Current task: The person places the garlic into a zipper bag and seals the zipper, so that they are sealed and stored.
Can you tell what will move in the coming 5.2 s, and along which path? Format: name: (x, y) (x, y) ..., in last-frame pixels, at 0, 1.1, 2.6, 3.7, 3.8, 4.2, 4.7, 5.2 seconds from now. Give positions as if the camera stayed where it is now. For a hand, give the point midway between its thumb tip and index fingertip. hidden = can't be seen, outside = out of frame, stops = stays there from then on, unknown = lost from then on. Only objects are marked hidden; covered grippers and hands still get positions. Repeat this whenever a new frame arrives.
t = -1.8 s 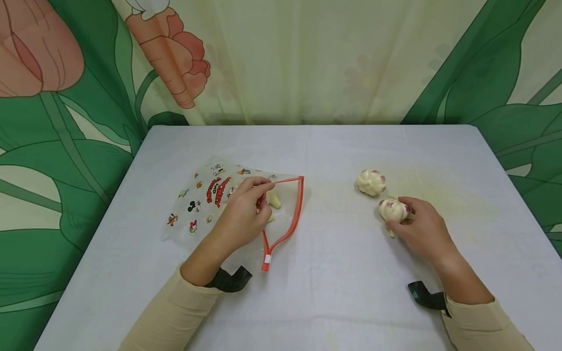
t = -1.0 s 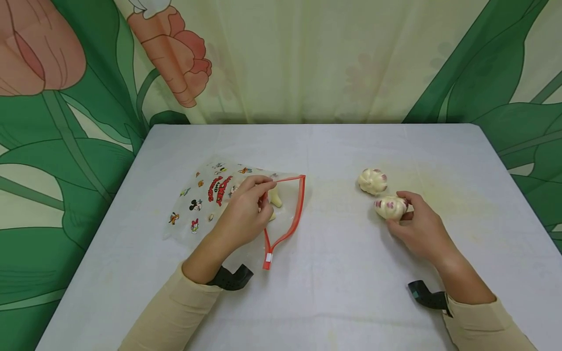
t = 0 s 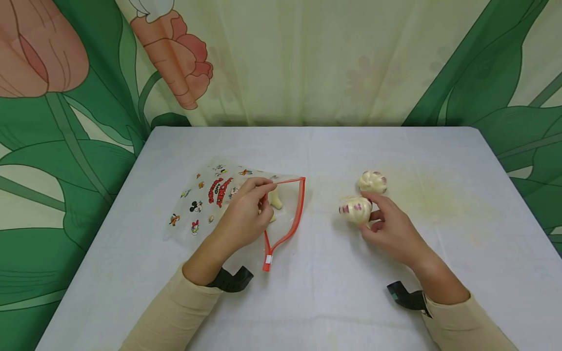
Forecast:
white garlic bulb: (356, 210) (317, 216) (281, 210) (275, 209) stops
right hand: (365, 211) (328, 217) (295, 214) (290, 208) (291, 208) (292, 211) (292, 213) (281, 214)

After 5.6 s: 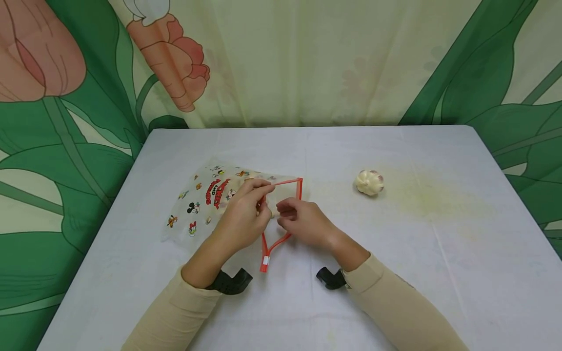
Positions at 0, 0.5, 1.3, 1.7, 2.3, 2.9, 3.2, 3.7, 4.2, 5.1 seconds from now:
white garlic bulb: (370, 182) (370, 182) (370, 182) (370, 182) (369, 181) (369, 182) (368, 183) (366, 183) (366, 184) (338, 189)
right hand: (281, 214) (296, 206) (338, 185) (357, 176) (370, 177) (374, 180) (373, 180) (374, 180) (373, 180) (346, 188)

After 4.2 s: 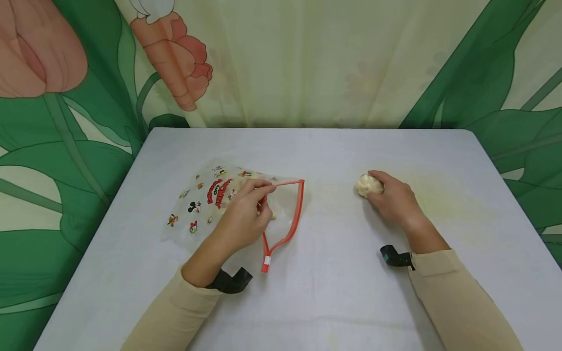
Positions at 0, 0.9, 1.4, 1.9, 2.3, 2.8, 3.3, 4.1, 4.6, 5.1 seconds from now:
white garlic bulb: (369, 185) (342, 190) (322, 201) (296, 205) (285, 200) (277, 199) (273, 200) (267, 199) hidden hidden
right hand: (374, 182) (348, 189) (326, 202) (300, 205) (291, 200) (293, 200) (283, 202) (275, 207) (281, 206) (282, 207)

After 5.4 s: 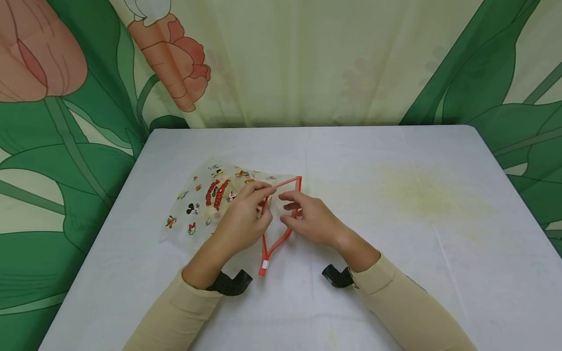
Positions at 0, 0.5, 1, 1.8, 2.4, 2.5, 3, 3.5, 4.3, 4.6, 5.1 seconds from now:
left hand: (275, 198) (275, 201) (269, 226) (267, 273) (266, 275) (266, 274) (259, 275) (256, 273) (250, 271) (249, 271) (246, 270)
right hand: (282, 208) (283, 209) (285, 215) (282, 228) (271, 250) (270, 253) (265, 264) (262, 267) (261, 263) (260, 263) (260, 258)

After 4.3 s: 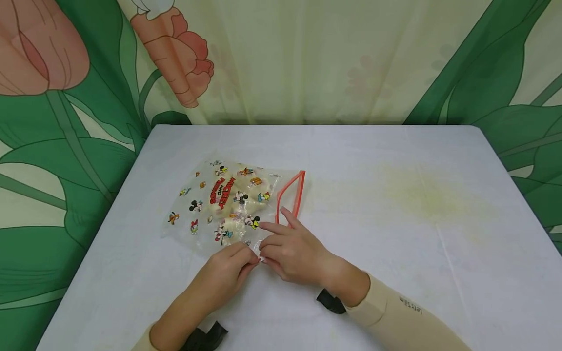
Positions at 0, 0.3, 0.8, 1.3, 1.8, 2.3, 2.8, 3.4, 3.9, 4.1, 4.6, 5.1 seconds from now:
clear cartoon-print zipper bag with red zip: (234, 204) (234, 204) (233, 204) (233, 203) (233, 202) (240, 196) (243, 193) (245, 193) (247, 188) stops
left hand: (259, 266) (257, 266) (254, 265) (250, 264) (244, 259) (235, 250) (232, 239) (214, 232) (211, 224) (210, 222) (206, 215) (205, 210)
right hand: (268, 258) (267, 258) (267, 253) (272, 244) (277, 236) (283, 230) (282, 227) (297, 220) (306, 212) (312, 208) (316, 205) (323, 200)

